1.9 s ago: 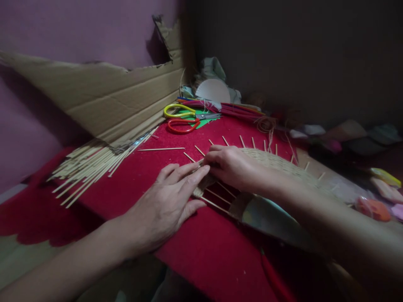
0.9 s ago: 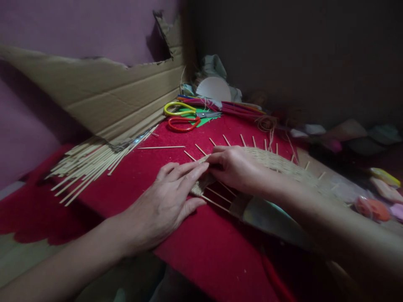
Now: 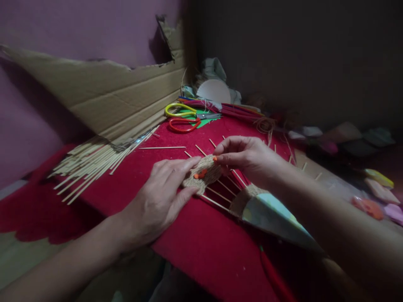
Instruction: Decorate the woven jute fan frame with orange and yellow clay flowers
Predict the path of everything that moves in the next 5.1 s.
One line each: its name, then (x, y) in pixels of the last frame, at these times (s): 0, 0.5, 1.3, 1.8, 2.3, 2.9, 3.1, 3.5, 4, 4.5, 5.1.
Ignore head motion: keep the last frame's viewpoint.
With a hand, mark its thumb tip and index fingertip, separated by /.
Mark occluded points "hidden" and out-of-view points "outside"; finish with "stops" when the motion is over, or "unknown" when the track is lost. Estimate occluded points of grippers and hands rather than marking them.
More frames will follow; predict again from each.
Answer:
woven jute fan frame: (276, 181) (275, 187) (283, 188) (271, 179) (265, 179) stops
small orange clay petal: (215, 158) (217, 163) (223, 173) (210, 156) (197, 171) (198, 168) (197, 172) (197, 174) (197, 174) (196, 175) (197, 170)
left hand: (195, 187)/(202, 163) (199, 195)/(213, 191) (177, 182)/(186, 178) (177, 191)/(187, 181) stops
right hand: (215, 161)/(217, 154) (207, 192)/(198, 183) (226, 163)/(234, 163) (207, 155)/(211, 153) (198, 166)/(195, 169) (206, 165)/(194, 169) (204, 169)/(192, 174) (203, 168)/(193, 172) (199, 167)/(197, 170) (198, 171)/(196, 180) (245, 172)/(239, 174)

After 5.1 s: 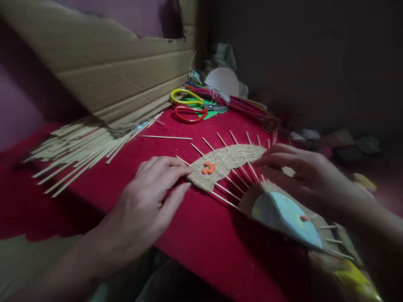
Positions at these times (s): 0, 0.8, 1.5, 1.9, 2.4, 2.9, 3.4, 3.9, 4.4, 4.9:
woven jute fan frame: (274, 180) (274, 180) (274, 180) (274, 180) (274, 180) (278, 179) (286, 181) (294, 184) (291, 184) (292, 187)
small orange clay petal: (207, 164) (207, 164) (207, 164) (207, 164) (207, 164) (207, 164) (207, 164) (208, 170) (208, 177) (208, 172)
left hand: (186, 186)/(195, 176) (192, 185)/(197, 175) (185, 186)/(196, 176) (185, 187)/(194, 177) (184, 185)/(194, 174) (165, 172)/(158, 143) (204, 165)/(210, 154) (212, 167)/(216, 158) (214, 170)/(213, 159) (209, 169)/(207, 161)
right hand: (260, 169)/(252, 171) (313, 211)/(308, 215) (207, 164)/(199, 166) (210, 164)/(197, 168) (221, 183)/(219, 183) (224, 195)/(225, 201) (226, 207)/(227, 215) (235, 182)/(212, 168) (228, 185)/(209, 175) (234, 189)/(214, 170)

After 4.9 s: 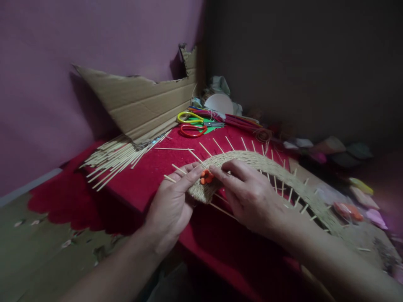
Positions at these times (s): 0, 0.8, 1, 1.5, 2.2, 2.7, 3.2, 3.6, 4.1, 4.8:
woven jute fan frame: (271, 183) (268, 182) (267, 182) (266, 182) (268, 182) (270, 182) (281, 187) (289, 189) (291, 192) (294, 192)
left hand: (205, 169)/(203, 164) (204, 172)/(203, 163) (202, 170)/(200, 162) (205, 171)/(204, 162) (204, 171)/(202, 164) (213, 172)/(210, 163) (216, 171)/(211, 164) (217, 172)/(205, 162) (224, 180)/(211, 166) (214, 169)/(214, 169)
right hand: (222, 182)/(209, 171) (225, 193)/(210, 182) (220, 196)/(204, 184) (220, 187)/(206, 172) (221, 187)/(207, 172) (229, 186)/(213, 168) (231, 188)/(217, 166) (233, 191)/(220, 164) (234, 193)/(221, 165) (231, 192)/(216, 175)

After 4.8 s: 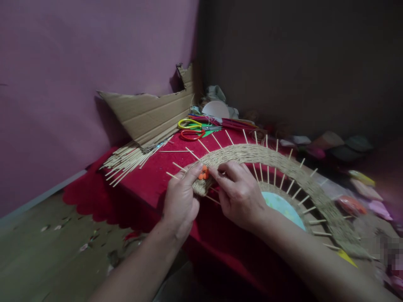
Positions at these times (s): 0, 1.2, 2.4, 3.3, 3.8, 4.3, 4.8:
woven jute fan frame: (268, 176) (262, 178) (257, 176) stops
left hand: (205, 163)/(205, 163) (200, 163)/(203, 164) (193, 169)/(199, 165) (197, 173)/(197, 166) (198, 174)/(199, 165) stops
right hand: (220, 182)/(208, 168) (217, 176)/(201, 169) (213, 182)/(201, 171) (218, 186)/(203, 176) (219, 186)/(208, 179) (215, 187)/(201, 170) (218, 185)/(204, 166)

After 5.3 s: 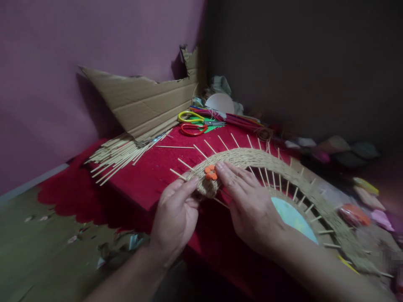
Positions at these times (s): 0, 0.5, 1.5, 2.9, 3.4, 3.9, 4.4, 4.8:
woven jute fan frame: (273, 180) (271, 180) (271, 180) (269, 181) (268, 178) (267, 175) stops
yellow clay in plastic wrapper: (347, 264) (347, 264) (347, 264) (347, 264) (347, 264) (387, 288) (314, 200) (310, 203)
left hand: (201, 175)/(207, 167) (201, 175)/(206, 170) (200, 174)/(204, 165) (216, 163)/(212, 154) unknown
right hand: (234, 195)/(216, 168) (223, 201)/(208, 177) (231, 183)/(213, 160) outside/(381, 194) outside/(393, 267) (381, 291)/(377, 287) (326, 205)/(315, 190) (319, 209)/(306, 190)

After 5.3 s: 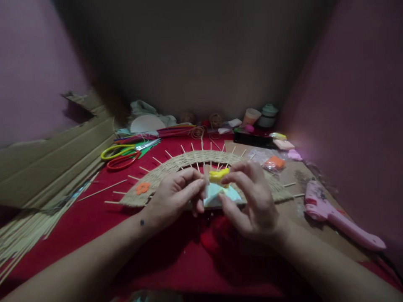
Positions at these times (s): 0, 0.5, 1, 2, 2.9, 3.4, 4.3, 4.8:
yellow clay in plastic wrapper: (217, 178) (218, 182) (216, 184) (219, 181) (225, 179) (219, 178) (213, 193) (213, 187)
left hand: (209, 184)/(206, 192) (211, 192)/(214, 202) (210, 195)/(208, 202) (214, 206)/(215, 209) (210, 197)/(212, 204) (212, 196)/(213, 194) (204, 188)/(202, 195) (201, 186)/(209, 181)
right hand: (222, 195)/(221, 186) (224, 193)/(226, 204) (220, 193)/(222, 199) (221, 199)/(226, 213) (228, 195)/(229, 208) (221, 197)/(220, 207) (212, 205)/(207, 179) (216, 192)/(207, 178)

